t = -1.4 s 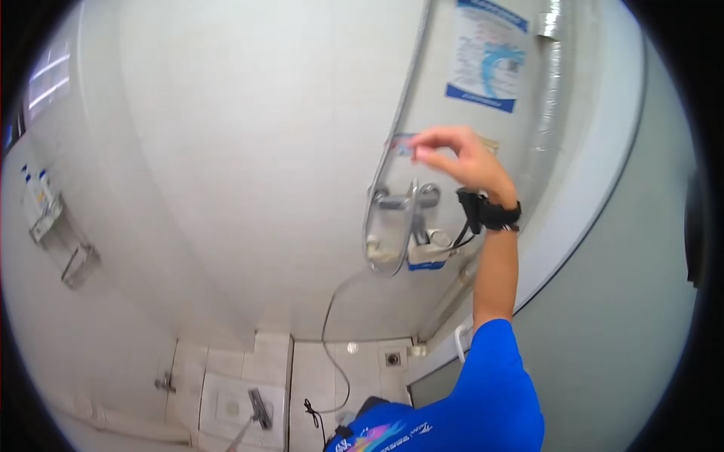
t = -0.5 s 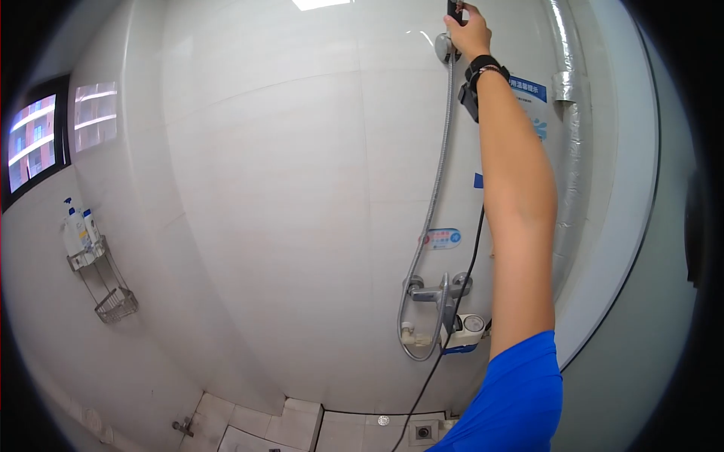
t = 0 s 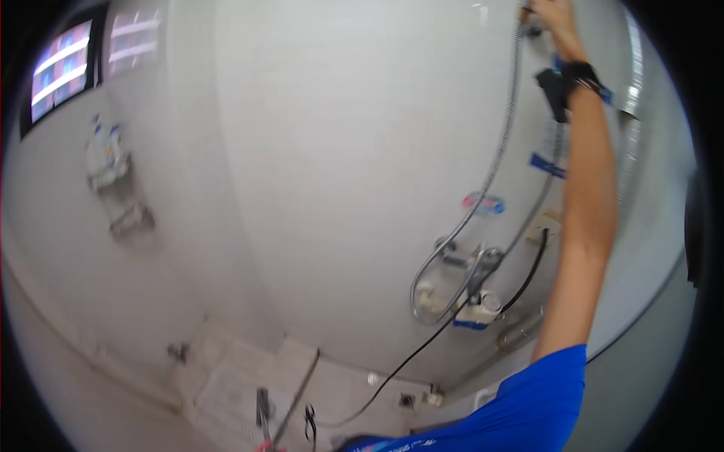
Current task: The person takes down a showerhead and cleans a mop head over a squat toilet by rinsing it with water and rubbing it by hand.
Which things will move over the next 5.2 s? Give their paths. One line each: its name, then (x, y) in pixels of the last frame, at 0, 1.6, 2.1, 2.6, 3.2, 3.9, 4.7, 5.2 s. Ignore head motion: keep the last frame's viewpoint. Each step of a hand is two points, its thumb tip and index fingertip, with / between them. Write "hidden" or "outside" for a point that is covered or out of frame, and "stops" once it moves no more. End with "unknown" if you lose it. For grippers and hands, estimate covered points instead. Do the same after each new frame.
chrome handheld showerhead: (528, 6) (242, 410) (249, 420) (248, 422) (245, 423) (251, 419) (256, 419) (259, 420)
grey sponge mop with metal handle: (267, 435) (278, 431) (278, 431) (271, 424) (269, 416) (306, 418) (311, 420) (314, 422)
left hand: (258, 446)/(281, 448) (256, 408)/(257, 405) (258, 415)/(256, 416) (254, 415)/(254, 416) (250, 416)/(250, 417) (255, 412)/(257, 416) (261, 412)/(263, 416) (264, 413)/(266, 416)
right hand: outside (471, 300)/(484, 294) (482, 290)/(495, 283) outside (342, 441)/(344, 440) (380, 437)/(382, 435) (384, 437)/(387, 433) (389, 438)/(392, 435)

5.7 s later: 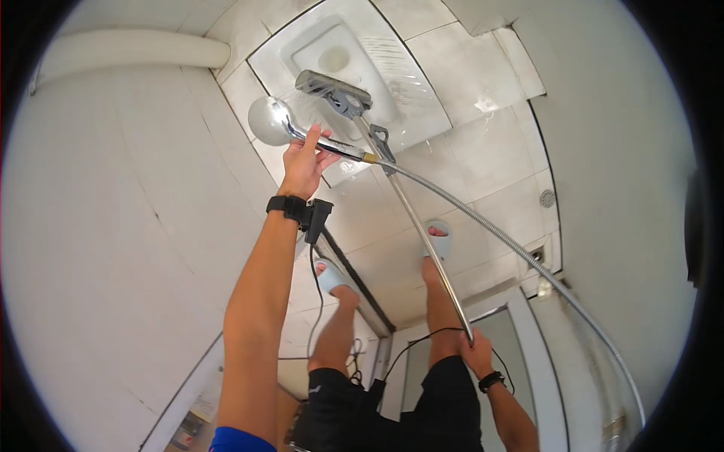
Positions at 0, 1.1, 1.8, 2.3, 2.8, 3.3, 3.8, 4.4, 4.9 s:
chrome handheld showerhead: (295, 132) (297, 121) (318, 122) (291, 122) (295, 118) (310, 121) (298, 122) (307, 124) (309, 125)
grey sponge mop with metal handle: (407, 207) (387, 226) (380, 229) (381, 225) (380, 226) stops
left hand: (316, 126)/(318, 133) (321, 118)/(320, 128) (338, 119)/(332, 131) (311, 115)/(308, 127) (313, 114)/(313, 124) (330, 119)/(330, 128) (319, 118)/(317, 127) (330, 123)/(328, 131) (332, 126)/(331, 133)
right hand: (463, 335)/(471, 340) (446, 346)/(451, 349) (440, 349)/(447, 353) stops

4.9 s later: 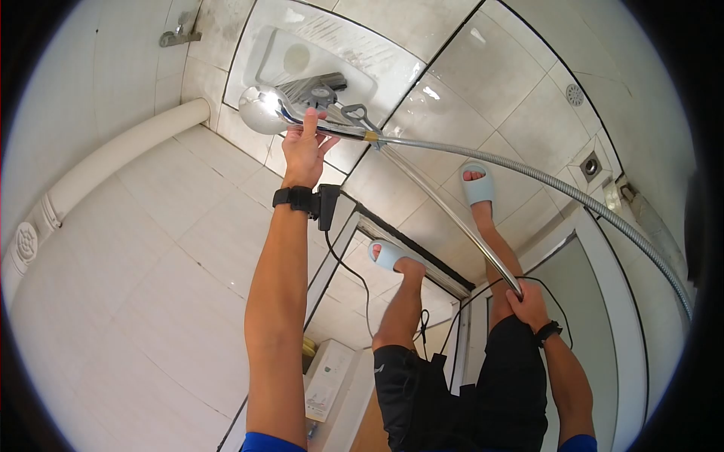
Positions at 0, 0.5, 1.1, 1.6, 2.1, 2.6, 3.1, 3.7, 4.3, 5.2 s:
chrome handheld showerhead: (292, 120) (301, 121) (272, 152) (259, 143) (273, 134) (270, 136) (279, 140) (305, 165) (322, 189) (328, 168)
grey sponge mop with metal handle: (413, 180) (417, 180) (420, 177) (434, 152) (431, 155) (429, 158) (431, 158) (413, 149) (422, 141) (410, 134)
left hand: (312, 110)/(316, 116) (324, 115)/(327, 119) (282, 139)/(292, 139) (266, 129)/(278, 130) (284, 120)/(297, 124) (285, 122)/(295, 126) (294, 128)/(303, 132) (311, 153)/(318, 152) (320, 176)/(329, 172) (329, 155)/(338, 153)
right hand: (510, 292)/(519, 294) (510, 292)/(518, 293) (511, 288)/(524, 296) (513, 287)/(527, 299) (510, 293)/(522, 303) (513, 294)/(523, 303) (511, 296)/(522, 304) (497, 305)/(516, 315) (510, 303)/(527, 312) (499, 265)/(513, 273)

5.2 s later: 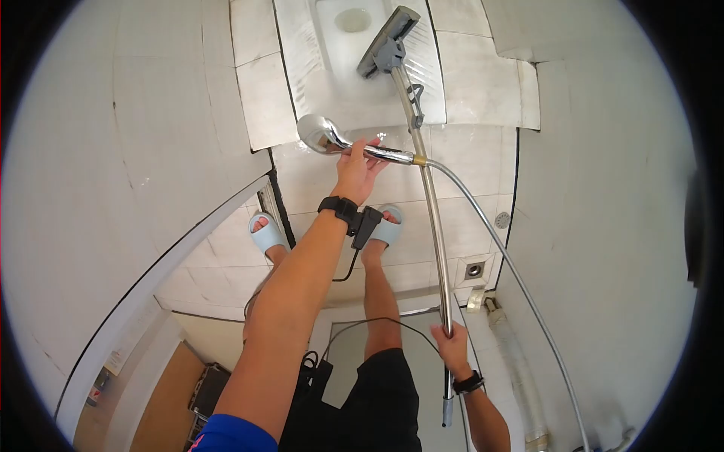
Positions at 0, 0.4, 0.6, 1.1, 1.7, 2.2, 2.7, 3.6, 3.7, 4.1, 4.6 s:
chrome handheld showerhead: (345, 146) (351, 139) (349, 145) (343, 123) (347, 112) (380, 50) (518, 82) (451, 24) (422, 24) (423, 33) (360, 43)
grey sponge mop with metal handle: (429, 184) (442, 178) (445, 180) (445, 181) (442, 199) (428, 201) (419, 193) (416, 199) (418, 200) (418, 200) (425, 202)
left hand: (362, 139)/(366, 143) (360, 128)/(370, 135) (355, 132)/(367, 138) (360, 115)/(366, 122) (371, 115)/(369, 121) (406, 61)/(395, 68) (526, 108)/(505, 100) (480, 46)/(459, 53) (448, 42)/(429, 51) (449, 59)/(426, 62) (393, 58)/(383, 60)
right hand: (434, 327)/(441, 336) (452, 333)/(461, 346) (449, 327)/(458, 339) (451, 345)/(460, 356) (450, 349)/(455, 361) (436, 340)/(441, 350) (418, 343)/(422, 353) (416, 339)/(420, 348) (418, 339)/(421, 349) (417, 341)/(421, 350) (425, 340)/(424, 340)

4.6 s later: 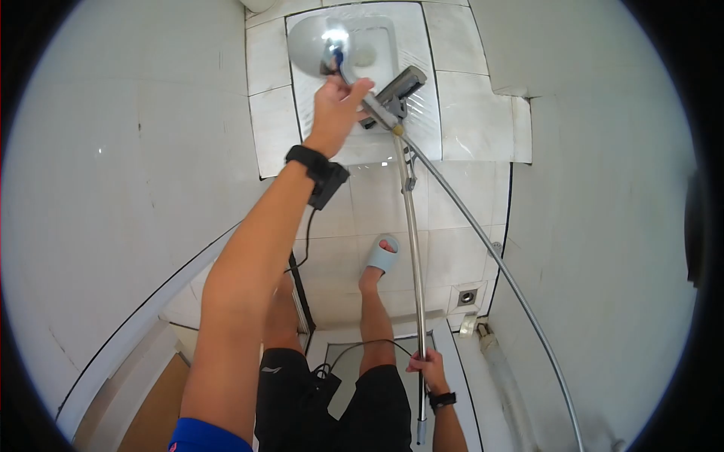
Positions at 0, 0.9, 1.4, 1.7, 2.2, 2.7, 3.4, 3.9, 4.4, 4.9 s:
chrome handheld showerhead: (342, 71) (319, 104) (322, 103) (330, 111) (323, 111) (334, 97) (381, 110) (401, 127) (402, 139) (407, 136)
grey sponge mop with metal handle: (412, 220) (410, 216) (403, 216) (401, 216) (401, 222) (395, 227) (391, 236) (377, 249) (362, 252) (357, 257)
left hand: (368, 82)/(361, 85) (337, 109)/(335, 116) (339, 105)/(337, 113) (346, 114)/(343, 121) (339, 112)/(341, 118) (349, 98)/(345, 105) (394, 113)/(385, 127) (414, 128)/(398, 139) (416, 138)/(400, 148) (420, 136)/(402, 143)
right hand: (414, 354)/(414, 356) (425, 335)/(432, 346) (419, 337)/(425, 347) (417, 336)/(423, 346) (420, 333)/(425, 343) (423, 336)/(427, 341) (415, 349)/(419, 348) (396, 356)/(401, 353) (378, 365)/(383, 363) (371, 364)/(376, 362)

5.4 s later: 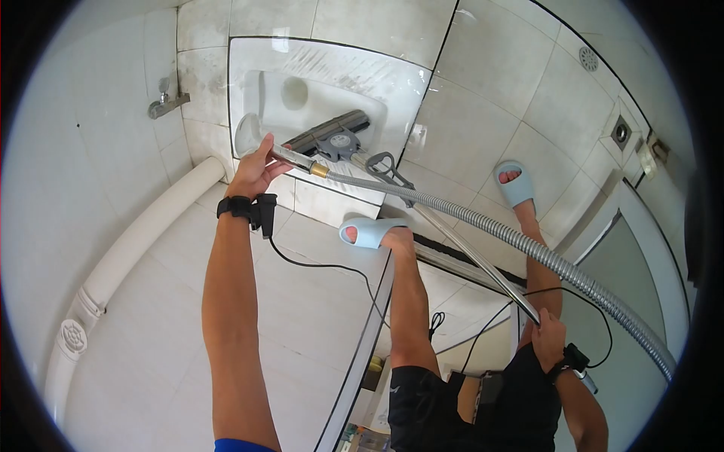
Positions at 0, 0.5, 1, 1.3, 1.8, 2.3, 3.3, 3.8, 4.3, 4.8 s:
chrome handheld showerhead: (267, 147) (267, 145) (281, 142) (289, 138) (280, 142) (278, 139) (281, 147) (274, 150) (287, 140) (271, 140)
grey sponge mop with metal handle: (433, 219) (432, 223) (429, 226) (427, 228) (424, 226) (425, 228) (420, 230) (417, 230) (416, 230) (418, 224)
left hand: (271, 134)/(278, 143) (270, 134)/(277, 143) (282, 129)/(290, 143) (290, 127)/(299, 142) (281, 129)/(297, 141) (281, 129)/(297, 140) (283, 136)/(297, 147) (276, 139)/(289, 150) (290, 130)/(302, 139) (275, 129)/(286, 138)
right hand: (538, 324)/(541, 320) (534, 329)/(538, 323) (533, 330)/(536, 325) (532, 333)/(535, 327) (530, 334)/(534, 329) (526, 339)/(532, 337) (520, 340)/(527, 340) (515, 337)/(523, 340) (517, 342)/(524, 343) (521, 345)/(527, 346)

